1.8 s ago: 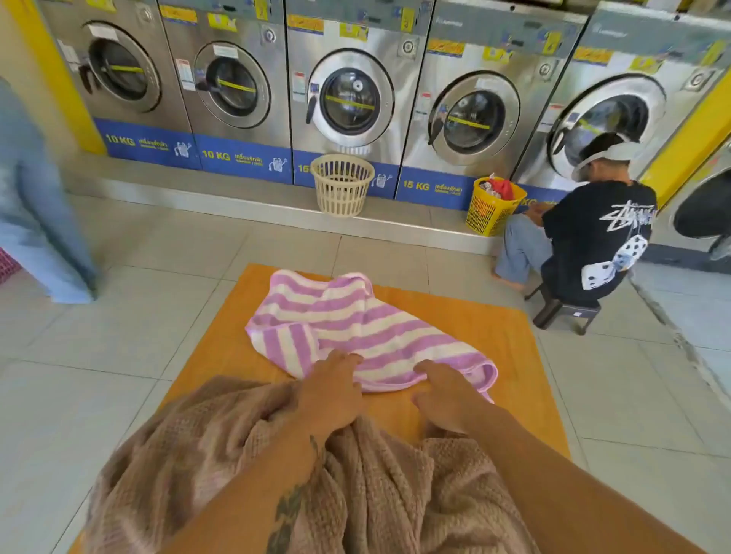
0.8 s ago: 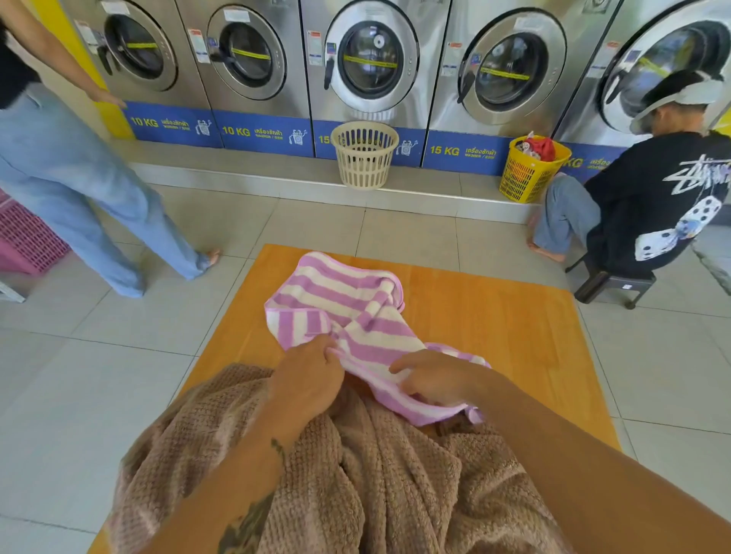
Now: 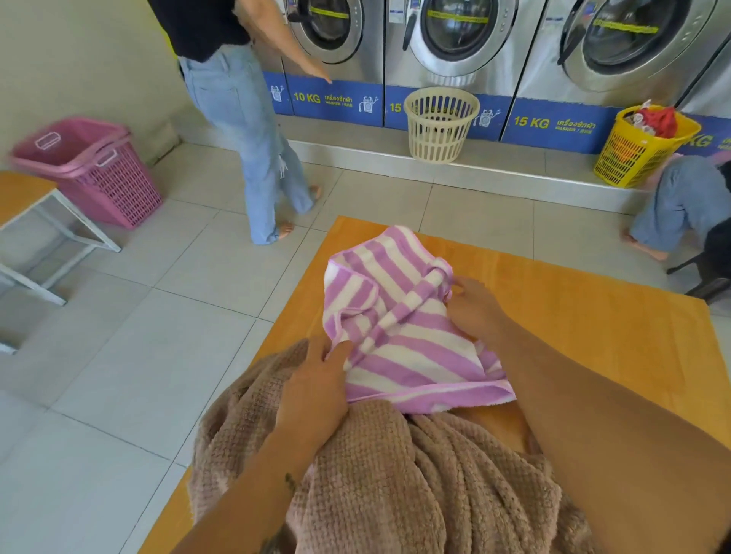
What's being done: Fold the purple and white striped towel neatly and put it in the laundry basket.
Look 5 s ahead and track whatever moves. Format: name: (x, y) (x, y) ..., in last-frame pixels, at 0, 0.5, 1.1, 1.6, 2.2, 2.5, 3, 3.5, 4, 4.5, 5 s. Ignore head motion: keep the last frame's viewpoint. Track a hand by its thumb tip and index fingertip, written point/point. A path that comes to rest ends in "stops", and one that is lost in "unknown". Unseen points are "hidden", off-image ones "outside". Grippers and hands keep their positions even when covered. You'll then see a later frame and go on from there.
purple and white striped towel: (400, 326) (407, 325) (574, 368) outside outside outside (707, 442) outside (605, 480) (592, 551) outside
left hand: (339, 373)/(349, 342) (346, 346)/(368, 320) (442, 356)/(507, 314) (623, 369)/(611, 330) (517, 265)/(509, 315) (430, 240)/(471, 256) (488, 192)/(484, 225) (496, 23)/(532, 18) (375, 351)/(393, 368) (396, 453)/(403, 464) (433, 411)/(431, 434)
right hand: (448, 295)/(444, 284) (459, 296)/(451, 302) outside outside outside outside outside unknown

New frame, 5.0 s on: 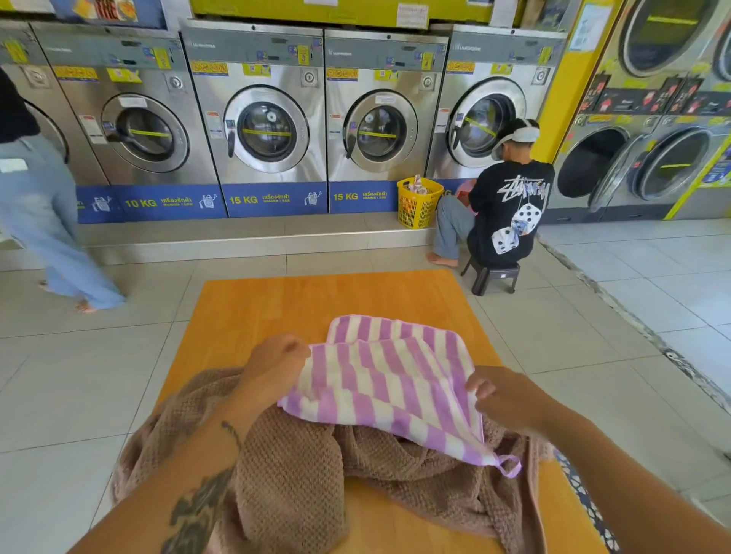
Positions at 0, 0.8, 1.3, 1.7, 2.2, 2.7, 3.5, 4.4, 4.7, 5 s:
purple and white striped towel: (391, 383) (380, 393) (402, 389) (404, 388) (401, 387) (410, 370) (403, 375) (400, 342) (402, 347) (400, 353)
left hand: (301, 348)/(305, 363) (307, 334)/(324, 327) (351, 325)/(361, 315) (347, 345)/(352, 336) (349, 335)/(354, 321) (365, 357)/(374, 353) (340, 380)/(342, 392) (341, 301)/(349, 296) (351, 309)/(354, 301) (381, 344)/(357, 323)
right hand: (485, 402)/(465, 393) (427, 342)/(419, 326) (464, 350)/(459, 338) (474, 339)/(459, 327) (466, 352)/(458, 338) (457, 377)/(445, 356) (458, 457)/(441, 424) (467, 314)/(456, 314) (450, 330)/(440, 323) (445, 342)/(437, 339)

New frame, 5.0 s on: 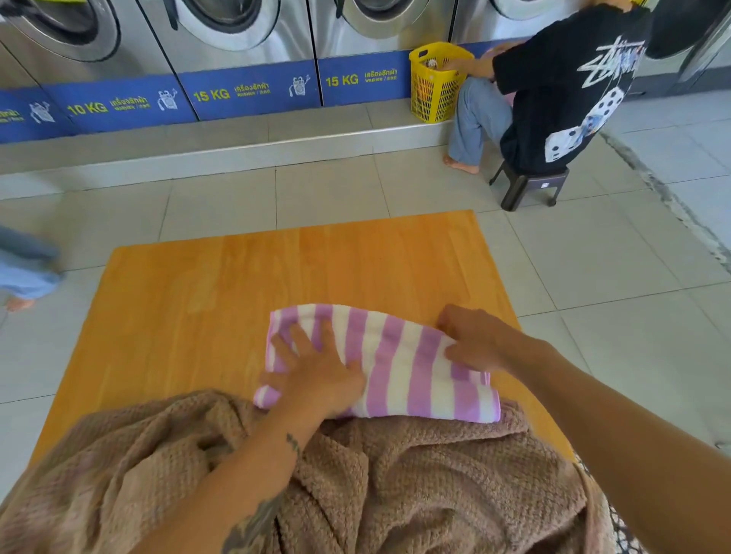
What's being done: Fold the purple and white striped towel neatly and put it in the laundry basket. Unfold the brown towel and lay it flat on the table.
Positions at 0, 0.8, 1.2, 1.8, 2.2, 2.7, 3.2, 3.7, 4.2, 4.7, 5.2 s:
purple and white striped towel: (386, 366) (411, 305) (418, 312) (392, 308) (399, 329) (519, 428) outside (678, 538) (565, 486) (559, 491) (559, 491)
left hand: (357, 356)/(324, 317) (361, 374)/(395, 312) (401, 346)/(406, 327) (349, 301)/(337, 290) (362, 318)/(349, 260) (512, 506)/(528, 400) outside (686, 541)/(690, 511) (564, 510)/(561, 480) (620, 498)/(619, 485) outside
right hand: (456, 349)/(444, 337) (466, 330)/(466, 312) (485, 328)/(474, 333) (425, 290)/(442, 281) (433, 320)/(456, 262) (616, 485)/(599, 442) outside outside (611, 522)/(601, 491) (681, 528)/(666, 493) outside

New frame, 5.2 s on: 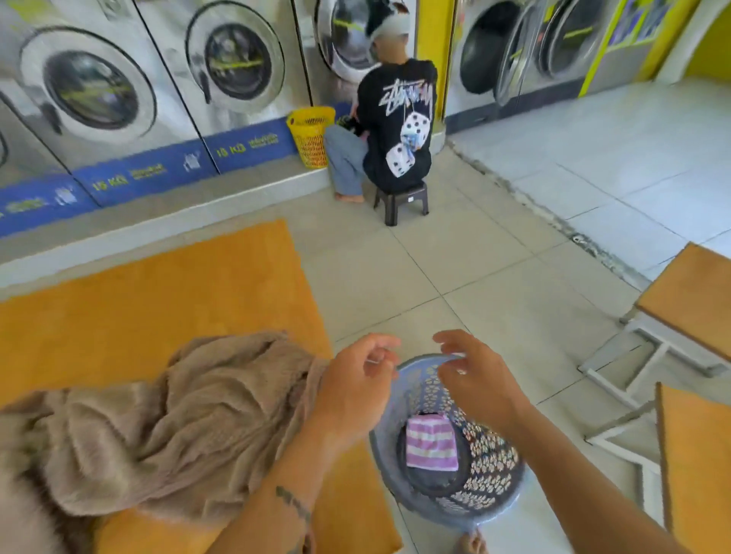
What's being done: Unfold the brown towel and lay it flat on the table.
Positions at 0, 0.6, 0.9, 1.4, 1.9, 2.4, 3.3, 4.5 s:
brown towel: (160, 434) outside outside (56, 490) (38, 459) outside outside outside
left hand: (381, 363)/(402, 348) (186, 478)/(194, 439) (144, 481)/(158, 458) (82, 504)/(82, 457) (37, 495)/(44, 444) outside outside outside
right hand: (448, 368)/(433, 339) (273, 471)/(281, 422) (239, 473)/(227, 477) (263, 426)/(245, 403) (181, 372)/(170, 342) (125, 407)/(139, 385) (93, 352)/(92, 332) outside

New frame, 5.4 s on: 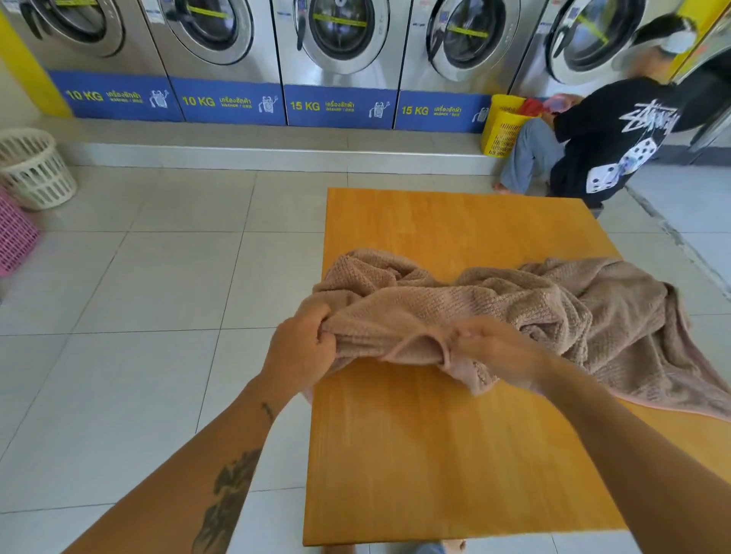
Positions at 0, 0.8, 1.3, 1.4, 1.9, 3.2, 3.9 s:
brown towel: (503, 314) (470, 328) (461, 329) (448, 318) (447, 309) (525, 336) (571, 368)
left hand: (329, 330)/(336, 329) (349, 243)/(362, 248) (355, 264)/(357, 253) (345, 236)/(344, 224) (333, 275)/(325, 242) (362, 295)/(373, 306) (487, 398)/(456, 399)
right hand: (444, 357)/(446, 366) (439, 259)/(421, 249) (420, 270)/(421, 265) (410, 237)/(411, 236) (429, 272)/(427, 256) (438, 329)/(452, 319) (448, 441)/(453, 396)

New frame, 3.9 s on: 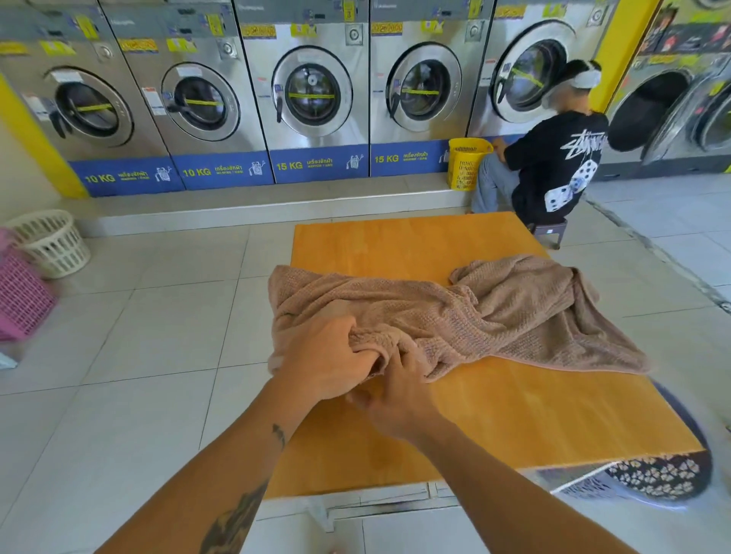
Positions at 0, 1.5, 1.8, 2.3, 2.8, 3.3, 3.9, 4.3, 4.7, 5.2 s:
brown towel: (445, 320) (437, 320) (427, 309) (420, 292) (437, 304) (478, 303) (494, 307) (492, 297) (493, 297) (485, 304)
left hand: (376, 343)/(357, 348) (434, 315)/(427, 288) (404, 293)/(403, 271) (475, 309)/(456, 297) (517, 322)/(513, 327) (500, 237)/(505, 240) (510, 267)/(517, 255) (522, 249)/(511, 268) (503, 257)/(510, 256) (506, 264)/(506, 262)
right hand: (363, 390)/(374, 361) (503, 319)/(503, 305) (509, 326)/(511, 300) (516, 301)/(509, 275) (596, 313)/(590, 305) (570, 272)/(560, 263) (585, 284)/(578, 283) (574, 277)/(560, 275) (573, 275)/(565, 271) (560, 273)/(555, 257)

